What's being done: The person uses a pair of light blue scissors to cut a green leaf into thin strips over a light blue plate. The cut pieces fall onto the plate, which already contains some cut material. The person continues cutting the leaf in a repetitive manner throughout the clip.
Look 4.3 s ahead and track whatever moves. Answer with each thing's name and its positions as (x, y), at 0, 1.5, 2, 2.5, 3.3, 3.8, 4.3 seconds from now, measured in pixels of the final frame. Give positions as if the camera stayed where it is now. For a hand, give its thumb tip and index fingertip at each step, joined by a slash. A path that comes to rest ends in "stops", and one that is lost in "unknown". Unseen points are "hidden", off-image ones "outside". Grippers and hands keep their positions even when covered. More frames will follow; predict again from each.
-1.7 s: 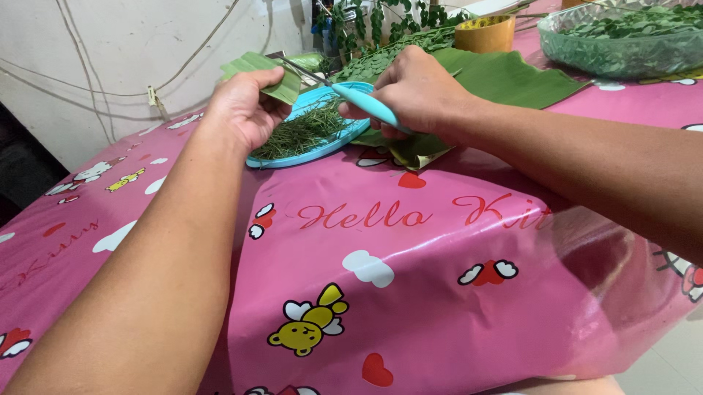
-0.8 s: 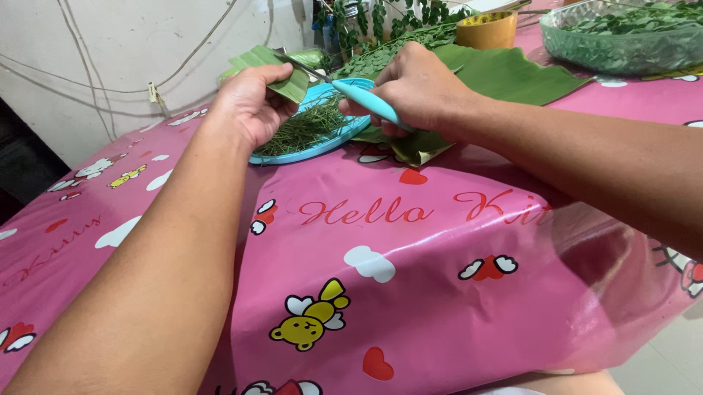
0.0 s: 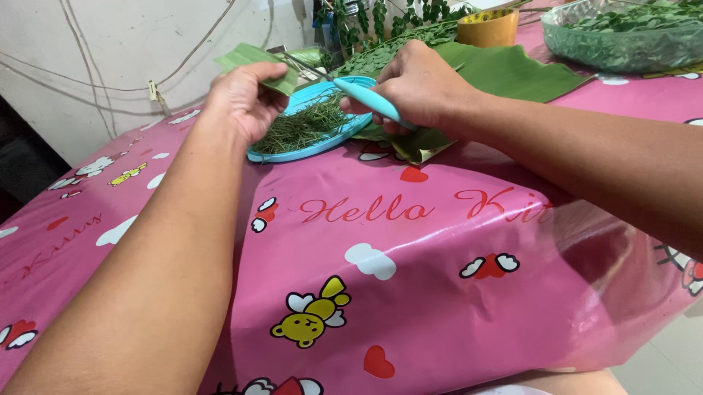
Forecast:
left hand: (280, 63)/(276, 62) (276, 68)/(271, 69) (275, 68)/(271, 69) (277, 67)/(275, 68) (272, 66)/(271, 65) (274, 74)/(271, 74) (272, 75)/(268, 75)

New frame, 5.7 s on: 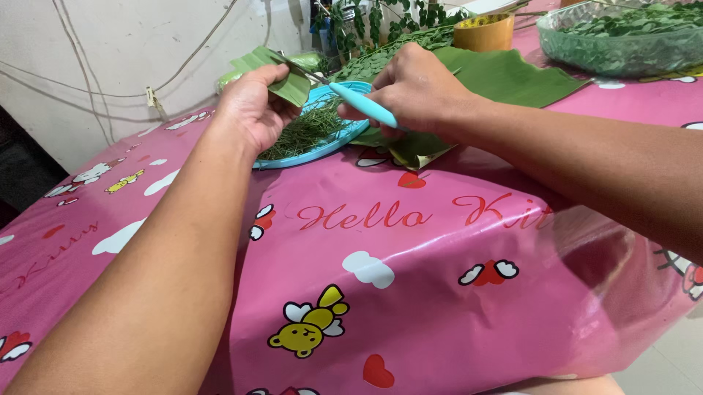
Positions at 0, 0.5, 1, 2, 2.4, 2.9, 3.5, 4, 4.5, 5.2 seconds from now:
small folded green leaf piece: (275, 72) (278, 71) (287, 73) (294, 76) (297, 77) (297, 77) (283, 75) (279, 72) (270, 72) (276, 80)
left hand: (281, 63)/(287, 65) (286, 62)/(292, 66) (294, 66)/(299, 70) (302, 67)/(307, 69) (307, 68)/(312, 73) (305, 69)/(310, 73) (290, 65)/(296, 69) (288, 64)/(294, 69) (276, 66)/(281, 67) (282, 72)/(287, 74)

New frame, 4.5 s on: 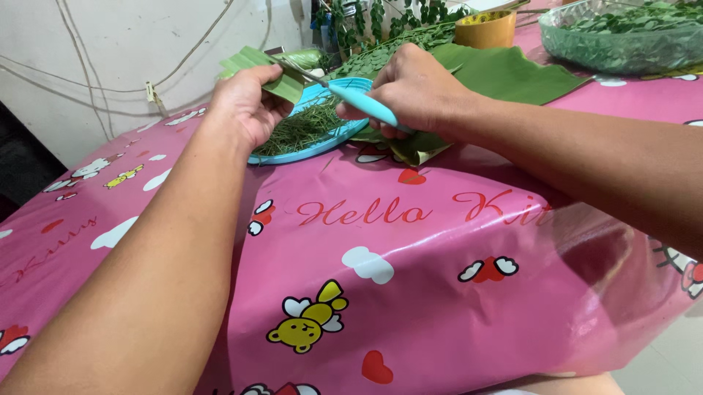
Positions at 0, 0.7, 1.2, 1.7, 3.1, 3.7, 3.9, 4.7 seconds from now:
small folded green leaf piece: (267, 71) (273, 78) (275, 77) (288, 79) (254, 73) (252, 70) (253, 70) (259, 69)
left hand: (274, 65)/(278, 66) (279, 71)/(285, 73) (283, 69)/(288, 73) (297, 71)/(301, 72) (274, 72)/(272, 74) (273, 70)/(270, 71) (273, 72)/(270, 73) (280, 72)/(276, 75)

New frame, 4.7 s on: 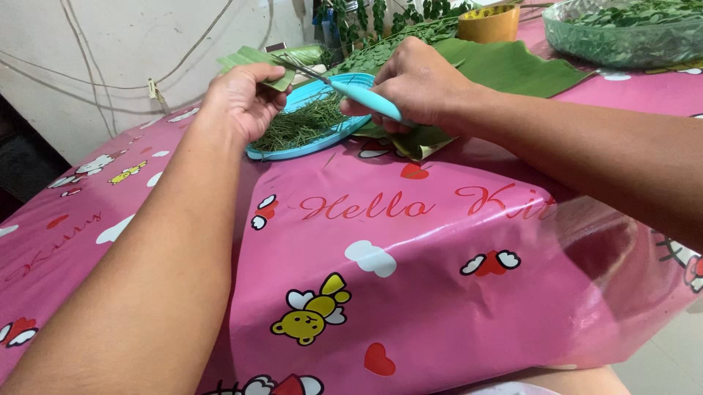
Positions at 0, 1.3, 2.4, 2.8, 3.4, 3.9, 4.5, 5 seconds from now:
light blue scissors: (344, 89) (345, 90) (361, 108) (359, 105) (359, 106) (355, 106) (354, 107) (354, 114)
small folded green leaf piece: (258, 65) (261, 65) (285, 119) (294, 122) stops
left hand: (279, 68)/(276, 71) (283, 68)/(281, 70) (290, 107)/(271, 91) (330, 146)/(306, 133) (317, 112)/(307, 112) (287, 159)/(274, 146) (306, 146)/(289, 142) (300, 176)/(290, 165)
right hand: (343, 108)/(373, 123) (346, 109)/(367, 119) (374, 114)/(402, 106) (369, 112)/(398, 106) (365, 115)/(397, 111) (360, 119)/(396, 118) (361, 120)/(389, 119) (360, 125)/(393, 124)

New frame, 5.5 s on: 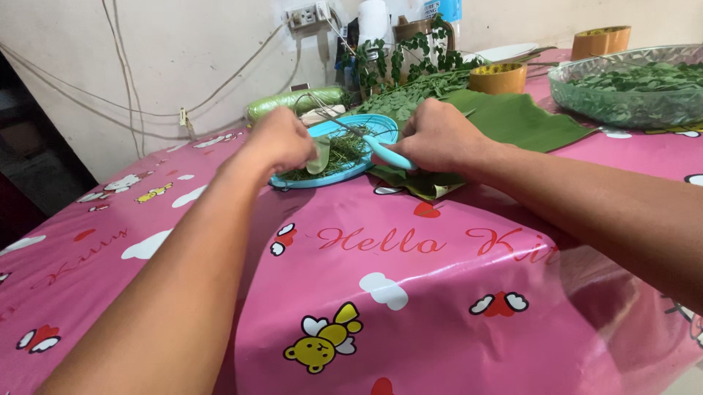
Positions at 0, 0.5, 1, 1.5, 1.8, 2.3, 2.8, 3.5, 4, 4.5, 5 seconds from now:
light blue scissors: (371, 143) (376, 144) (371, 144) (372, 143) (371, 143) (369, 139) (363, 131) (360, 142) stops
small folded green leaf piece: (319, 155) (319, 155) (319, 155) (319, 152) (318, 163) (317, 131) (282, 125) (275, 117) (282, 115) stops
left hand: (312, 153)/(309, 157) (305, 223)/(303, 221) (327, 137)/(316, 141) (323, 178)/(293, 148) (322, 162)/(295, 157) (321, 126)/(318, 123) (295, 115)/(293, 119) (293, 114)/(289, 113) (300, 114)/(297, 110) stops
right hand: (379, 157)/(404, 159) (384, 158)/(404, 158) (378, 158)/(400, 158) (377, 158)/(401, 158) (377, 157)/(398, 160) (375, 156)/(397, 159) (364, 147)/(389, 159) (362, 160)/(395, 169) stops

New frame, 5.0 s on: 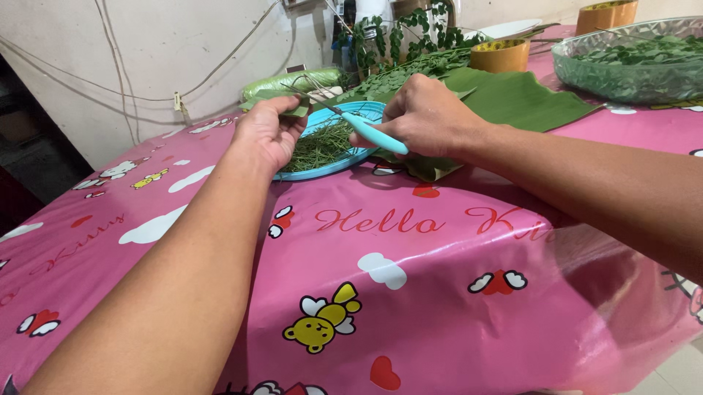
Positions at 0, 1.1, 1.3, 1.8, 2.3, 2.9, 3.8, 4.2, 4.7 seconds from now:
small folded green leaf piece: (277, 102) (279, 98) (279, 96) (280, 98) (283, 99) (285, 96) (291, 99) (295, 98) (299, 99)
right hand: (357, 142)/(394, 149) (362, 130)/(388, 141) (360, 137)/(389, 145) (360, 140)/(396, 146) (361, 141)/(397, 145) (360, 134)/(388, 145) (360, 138)/(384, 142) stops

